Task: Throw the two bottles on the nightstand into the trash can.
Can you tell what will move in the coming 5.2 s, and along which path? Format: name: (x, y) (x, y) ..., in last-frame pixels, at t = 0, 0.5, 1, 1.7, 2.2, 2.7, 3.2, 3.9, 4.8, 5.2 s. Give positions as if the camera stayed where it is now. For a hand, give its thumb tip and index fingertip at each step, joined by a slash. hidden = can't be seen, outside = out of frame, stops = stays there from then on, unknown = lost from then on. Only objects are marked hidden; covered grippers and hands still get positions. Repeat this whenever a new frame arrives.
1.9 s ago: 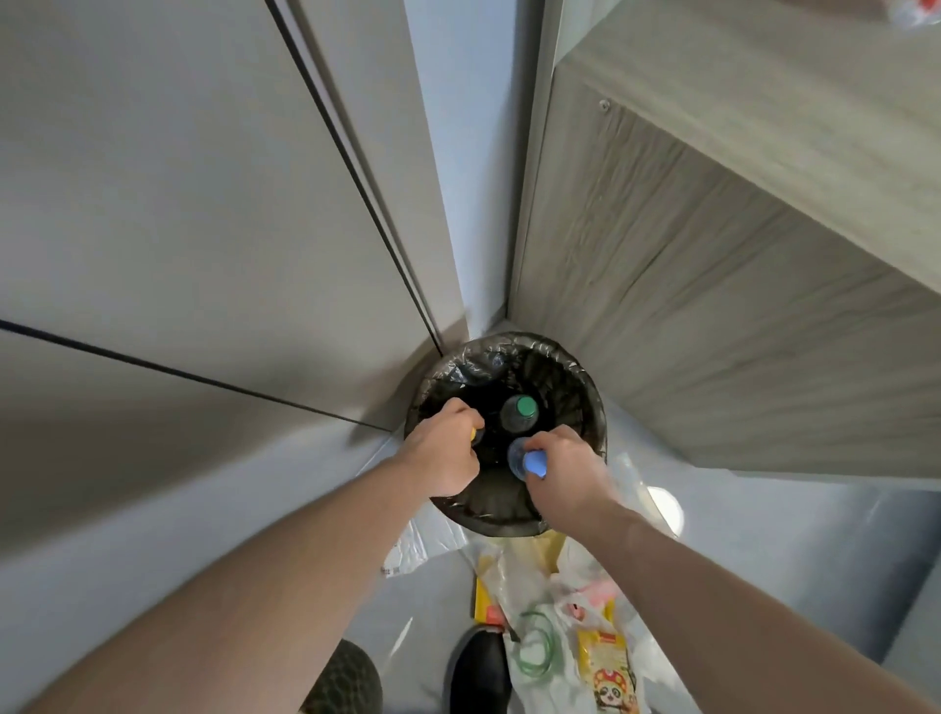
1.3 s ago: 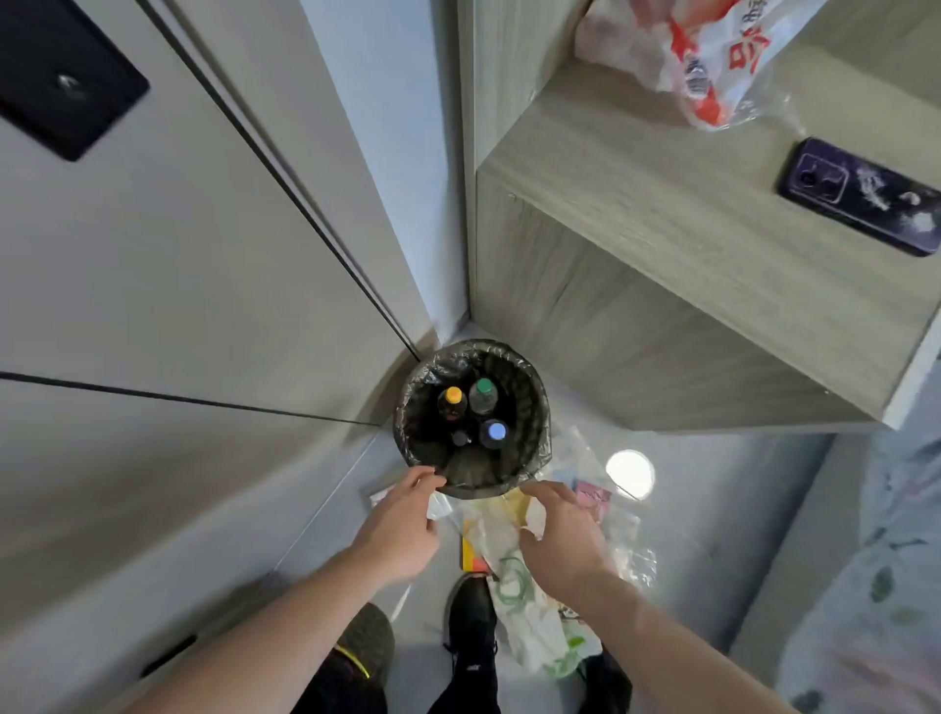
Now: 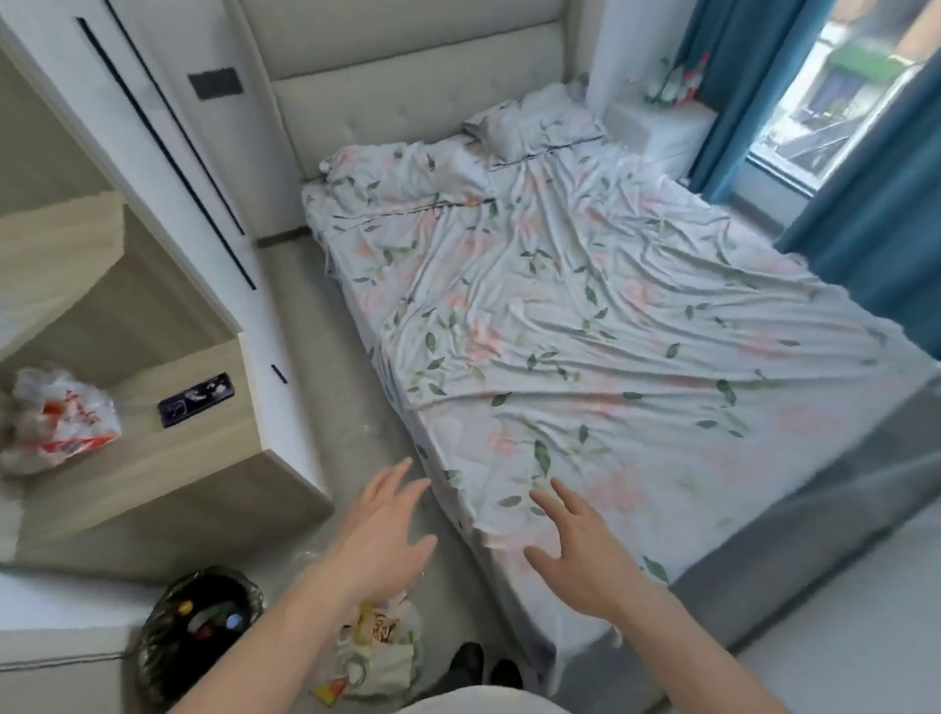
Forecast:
left hand: (435, 524)/(428, 465) (590, 482)/(600, 423) (725, 384)/(727, 338) (857, 290)/(842, 247) (919, 253)/(897, 218) outside outside outside outside outside/(922, 3)
right hand: (526, 540)/(531, 484) (687, 544)/(710, 488) (820, 410)/(823, 368) outside outside outside outside outside outside outside

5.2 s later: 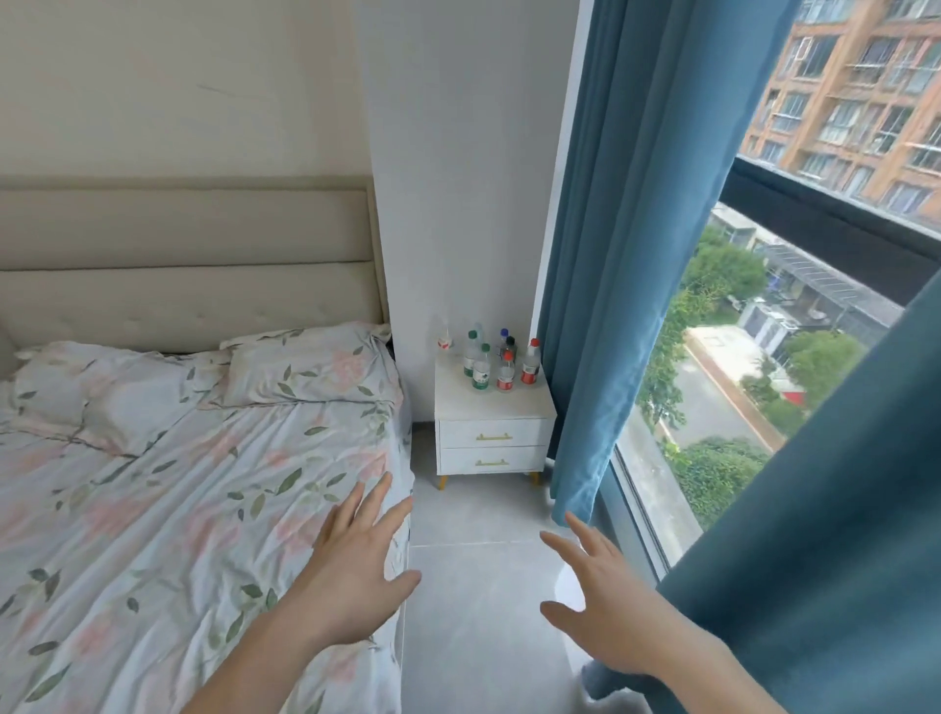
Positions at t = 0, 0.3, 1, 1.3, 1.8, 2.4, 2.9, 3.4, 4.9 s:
clear bottle with green cap: (470, 353) (470, 353) (470, 353) (470, 353) (470, 353) (468, 352) (466, 350) (470, 320) outside
clear bottle with green cap: (481, 368) (481, 368) (481, 368) (481, 368) (481, 368) (481, 368) (477, 362) (497, 346) outside
left hand: (419, 558)/(411, 485) (447, 443)/(437, 395) (447, 335)/(439, 310) (441, 304)/(437, 287) (459, 307)/(459, 300) (466, 325)/(476, 321) (458, 324)/(469, 326) (472, 298)/(479, 294) outside
right hand: (541, 599)/(540, 525) (538, 462)/(533, 418) (511, 338)/(506, 318) (496, 310)/(498, 295) (494, 307)/(496, 301) (484, 333)/(484, 328) (479, 339)/(479, 333) (499, 319)/(503, 313) outside

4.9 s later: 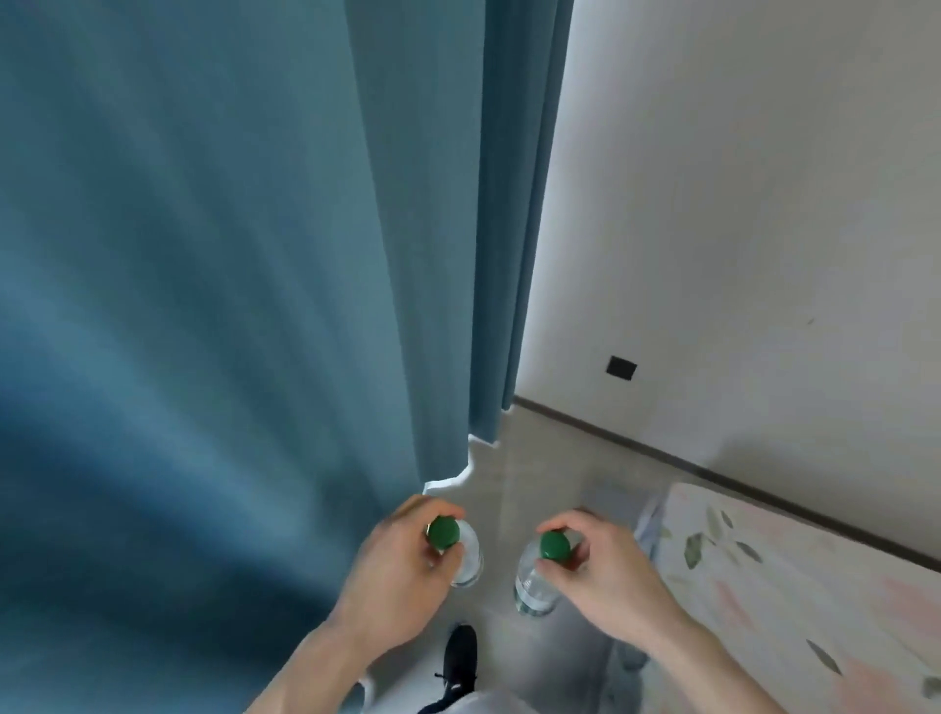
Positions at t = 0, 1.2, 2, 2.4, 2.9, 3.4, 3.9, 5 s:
clear bottle with green cap: (454, 549) (665, 287) (799, 265) (906, 293) outside outside outside outside
clear bottle with green cap: (540, 574) (723, 342) (810, 318) (913, 347) outside outside outside outside
left hand: (456, 549)/(466, 526) (684, 259)/(697, 248) (824, 238)/(835, 239) outside outside outside outside outside
right hand: (537, 561)/(535, 533) (744, 302)/(744, 291) (843, 277)/(850, 269) outside outside outside outside outside

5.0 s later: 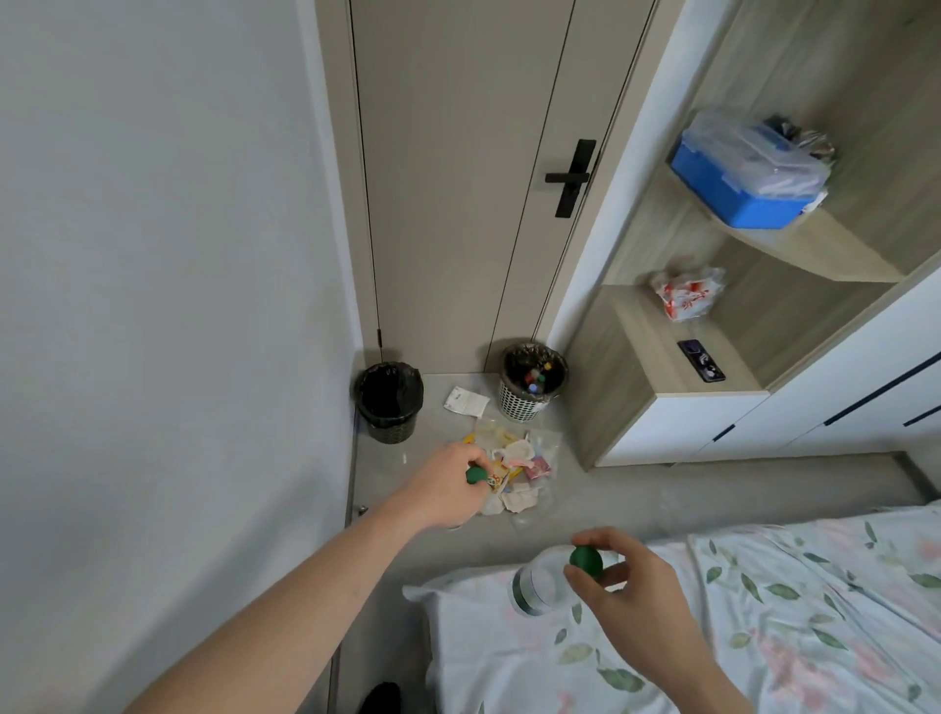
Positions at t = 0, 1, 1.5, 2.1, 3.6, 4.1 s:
clear bottle with green cap: (476, 477) (473, 319) (490, 296) (508, 300) (516, 366) (516, 363)
clear bottle with green cap: (551, 580) (511, 275) (540, 239) (579, 261) (542, 335) (550, 328)
left hand: (481, 482)/(495, 477) (477, 282)/(489, 284) (497, 256)/(507, 258) (520, 266)/(529, 266) (514, 349)/(525, 352) (511, 339)/(523, 341)
right hand: (568, 571)/(572, 548) (516, 306)/(519, 294) (547, 273)/(550, 263) (576, 293)/(579, 286) (534, 359)/(534, 358) (540, 361)/(543, 357)

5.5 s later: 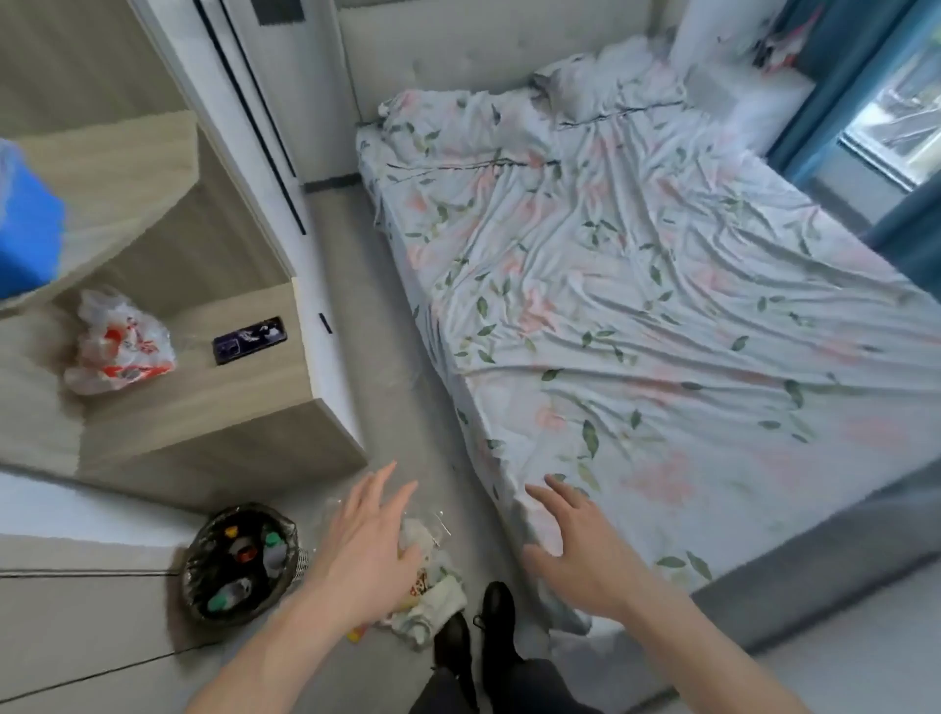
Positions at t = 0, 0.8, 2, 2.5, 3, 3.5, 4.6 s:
left hand: (418, 527)/(415, 469) (794, 448)/(786, 398) outside outside outside outside outside
right hand: (528, 541)/(527, 478) (895, 489)/(885, 433) outside outside outside outside outside

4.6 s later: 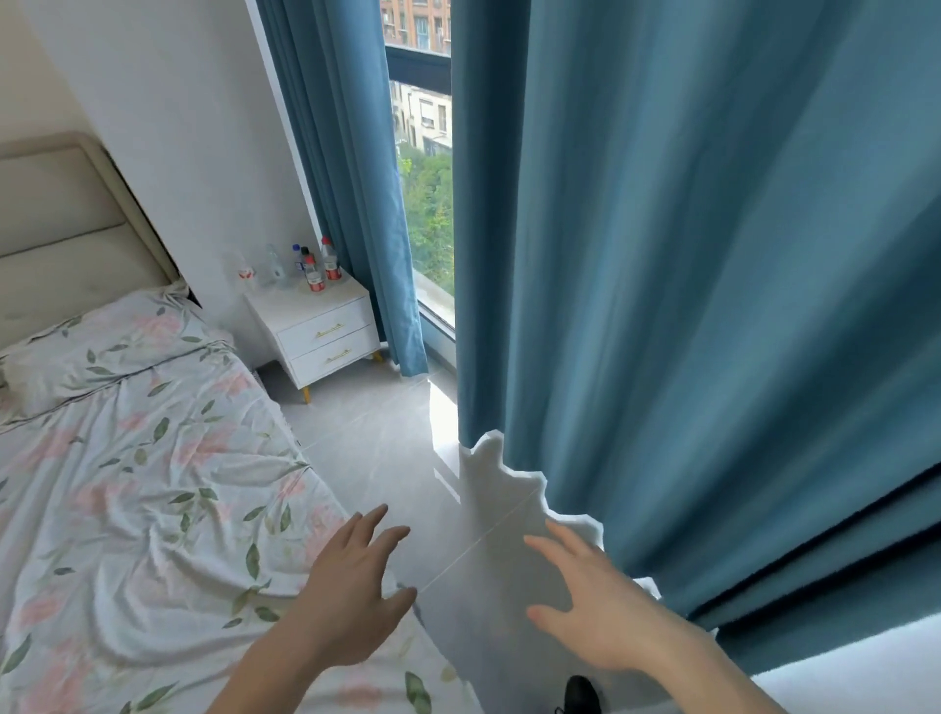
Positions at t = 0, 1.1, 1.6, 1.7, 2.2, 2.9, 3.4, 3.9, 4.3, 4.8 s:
clear white-capped bottle with red label: (246, 271) (246, 271) (246, 271) (246, 271) (246, 271) (246, 271) (246, 271) (246, 271) (246, 271) (248, 249)
left hand: (415, 578)/(409, 518) (380, 338)/(362, 316) (311, 275)/(301, 260) (307, 266)/(296, 254) (283, 227)/(268, 218) (235, 214)/(225, 210) (233, 211)/(227, 209) (235, 232)/(235, 233) (237, 253)/(242, 251) (234, 228)/(244, 223)
right hand: (528, 603)/(523, 528) (440, 319)/(424, 296) (370, 264)/(359, 246) (363, 257)/(352, 239) (329, 211)/(317, 202) (296, 201)/(292, 196) (285, 202)/(283, 202) (275, 224)/(276, 222) (267, 247)/(261, 248) (270, 225)/(262, 221)

